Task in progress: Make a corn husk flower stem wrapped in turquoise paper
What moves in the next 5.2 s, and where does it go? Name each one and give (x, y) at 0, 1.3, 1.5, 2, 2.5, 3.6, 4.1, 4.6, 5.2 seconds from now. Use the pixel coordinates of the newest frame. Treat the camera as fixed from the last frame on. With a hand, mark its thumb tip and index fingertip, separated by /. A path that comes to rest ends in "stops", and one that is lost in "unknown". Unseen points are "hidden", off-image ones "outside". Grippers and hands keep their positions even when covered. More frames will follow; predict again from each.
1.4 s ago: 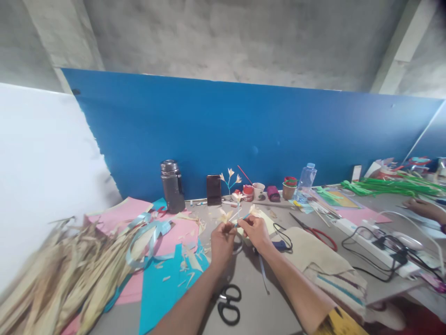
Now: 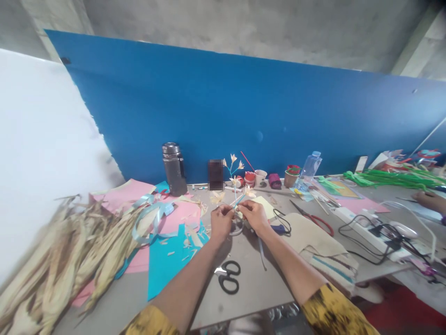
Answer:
turquoise paper strip: (182, 237) (182, 237) (182, 237) (182, 237) (182, 237) (182, 237) (182, 237) (182, 237) (179, 255)
corn husk flower on a thin stem: (236, 188) (237, 184) (237, 185) (213, 179) (215, 180) (235, 186) (178, 181) hidden hidden
corn husk flower with turquoise stem: (249, 195) (250, 195) (250, 196) hidden hidden (249, 192) (256, 194) (239, 209) (245, 209)
small corn husk flower on a stem: (218, 199) (222, 195) (222, 202) (200, 199) (204, 195) (221, 193) hidden hidden hidden
left hand: (235, 210)/(234, 212) (232, 209)/(232, 211) (229, 207)/(229, 207) (216, 203)/(215, 202) (224, 205)/(222, 204) (238, 212)/(233, 212) (205, 189)/(201, 189) (171, 225)/(166, 226) (172, 243)/(167, 245)
right hand: (240, 206)/(238, 208) (237, 209)/(235, 210) (237, 210)/(234, 211) (236, 211)/(234, 215) (239, 206)/(238, 217) (239, 205)/(240, 210) (245, 203)/(247, 210) (240, 213)/(240, 218) (180, 238)/(185, 245)

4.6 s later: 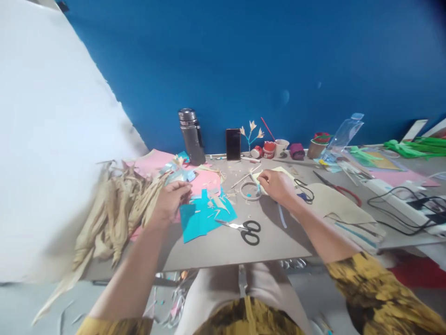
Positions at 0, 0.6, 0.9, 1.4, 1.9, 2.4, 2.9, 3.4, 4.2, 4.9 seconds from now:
turquoise paper strip: (205, 202) (204, 212) (220, 207) (253, 193) (275, 176) (251, 209) (243, 206) (243, 203) (229, 205) (233, 211)
blue hot glue gun: (300, 197) (300, 197) (300, 197) (300, 197) (300, 197) (300, 197) (300, 197) (300, 197) (280, 191) (272, 197)
corn husk flower on a thin stem: hidden hidden hidden (214, 158) (220, 175) stops
left hand: (194, 187)/(190, 188) (197, 202)/(193, 203) (204, 197)/(200, 199) (230, 177)/(224, 179) (225, 185)/(222, 189) (229, 180)/(230, 189) (233, 183)/(227, 192) (240, 190)/(234, 197) (238, 191)/(234, 197) (242, 197)/(240, 202)
right hand: (259, 180)/(259, 184) (203, 199)/(208, 205) (217, 196)/(217, 198) (248, 177)/(255, 182) (273, 161)/(275, 167) (243, 191)/(251, 199) (241, 193)/(248, 203) (245, 196)/(246, 200) (286, 197)/(286, 194) (278, 206)/(273, 203)

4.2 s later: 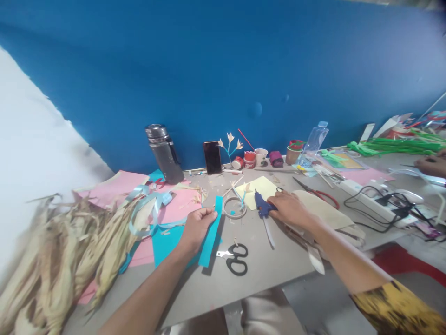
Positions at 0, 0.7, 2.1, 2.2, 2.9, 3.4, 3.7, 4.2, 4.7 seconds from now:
turquoise paper strip: (211, 232) (216, 238) (219, 238) (219, 238) (218, 234) (230, 230) (230, 213) (230, 215) (231, 220)
blue hot glue gun: (264, 207) (257, 218) (250, 228) (251, 225) (268, 204) (271, 210) stops
corn husk flower on a thin stem: (203, 194) (203, 194) (203, 194) (203, 194) (203, 194) (203, 194) (205, 192) (210, 189) (216, 185)
left hand: (219, 213)/(216, 221) (225, 220)/(223, 226) (223, 219)/(225, 213) (223, 219)/(225, 213) (221, 213)/(220, 214) (227, 213)/(224, 217) (209, 208)/(206, 215) (205, 210)/(203, 212) (217, 205)/(212, 204)
right hand: (272, 211)/(271, 207) (263, 226)/(258, 223) (256, 231)/(257, 233) (257, 231)/(257, 232) (275, 213)/(273, 207) (234, 215)/(233, 210) (225, 201)/(227, 200) (226, 203)/(228, 206) (223, 205)/(220, 201)

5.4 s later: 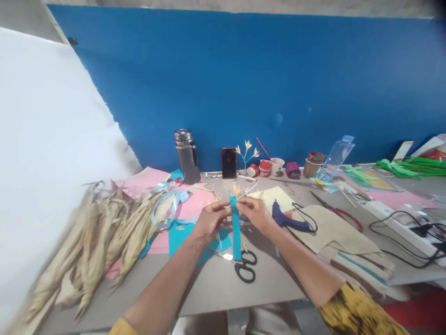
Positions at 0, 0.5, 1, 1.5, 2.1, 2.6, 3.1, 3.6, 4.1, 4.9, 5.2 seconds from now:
turquoise paper strip: (236, 229) (239, 234) (236, 233) (230, 232) (232, 234) (231, 244) (235, 244) (229, 244) (238, 246) (254, 243) (248, 244)
corn husk flower on a thin stem: (236, 191) (240, 194) (240, 194) (241, 194) (244, 195) (240, 200) (239, 201) (238, 200) (236, 201) stops
left hand: (234, 211)/(232, 203) (239, 214)/(237, 203) (238, 214)/(236, 204) (228, 212)/(236, 203) (234, 205)/(235, 209) (236, 212)/(234, 217) (237, 209)/(233, 215) (233, 211)/(231, 217) (236, 209)/(233, 210) (240, 211)/(235, 210) (237, 209)/(231, 208)
right hand: (237, 205)/(235, 207) (241, 202)/(241, 206) (241, 203)/(242, 205) (238, 203)/(240, 206) (242, 204)/(244, 207) (239, 208)/(239, 210) (240, 208)/(239, 211) (238, 209)/(237, 214) (240, 208)/(243, 215) (238, 211)/(243, 219) (241, 212)/(234, 216)

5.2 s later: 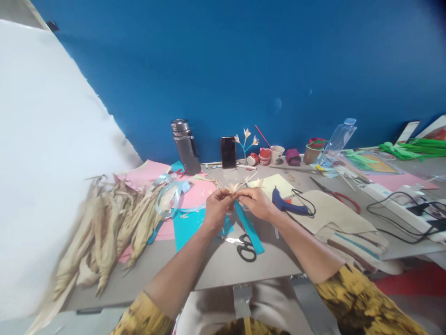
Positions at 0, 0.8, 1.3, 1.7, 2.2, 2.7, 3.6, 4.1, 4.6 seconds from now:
turquoise paper strip: (249, 228) (238, 227) (240, 231) (236, 231) (227, 233) (224, 226) (220, 229) (223, 230) (227, 227)
corn husk flower on a thin stem: (233, 189) (236, 187) (241, 188) (243, 187) (245, 185) (245, 185) (244, 186) stops
left hand: (237, 196)/(231, 196) (235, 194)/(237, 200) (238, 194)/(239, 199) (241, 197)/(237, 201) (245, 206)/(241, 201) (243, 201)/(241, 204) (240, 201)/(239, 204) (240, 200)/(240, 203) (237, 197)/(236, 201)
right hand: (241, 199)/(235, 203) (237, 194)/(239, 196) (236, 193)/(239, 195) (238, 191)/(240, 191) (239, 191)/(241, 191) (240, 191)/(241, 192) (240, 196)/(241, 196) stops

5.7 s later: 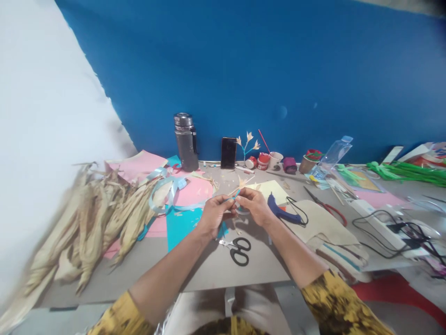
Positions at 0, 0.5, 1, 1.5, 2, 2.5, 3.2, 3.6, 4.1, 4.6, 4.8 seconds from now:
turquoise paper strip: (222, 229) (221, 227) (221, 227) (223, 227) (221, 229) (223, 228) (232, 202) (234, 201) (229, 206) (213, 211) (227, 200)
corn husk flower on a thin stem: (241, 186) (241, 185) (244, 184) (242, 183) (247, 186) (242, 184) (244, 184) (247, 184) (251, 179) (248, 180) (246, 182)
left hand: (238, 200)/(234, 204) (239, 205)/(238, 206) (239, 204)/(237, 205) (238, 202)/(235, 204) (241, 209)/(241, 211) (239, 204)/(238, 206) (239, 204)/(238, 207) (237, 200)/(237, 203) (241, 209)/(237, 209) (218, 198)/(219, 187) (228, 198)/(230, 197)
right hand: (236, 198)/(236, 198) (239, 199)/(237, 200) (238, 198)/(238, 199) (235, 196)/(239, 201) (241, 202)/(240, 203) (238, 198)/(238, 200) (240, 199)/(238, 201) (237, 195)/(240, 200) (244, 191)/(245, 195) (240, 194)/(239, 197) (238, 195)/(236, 199)

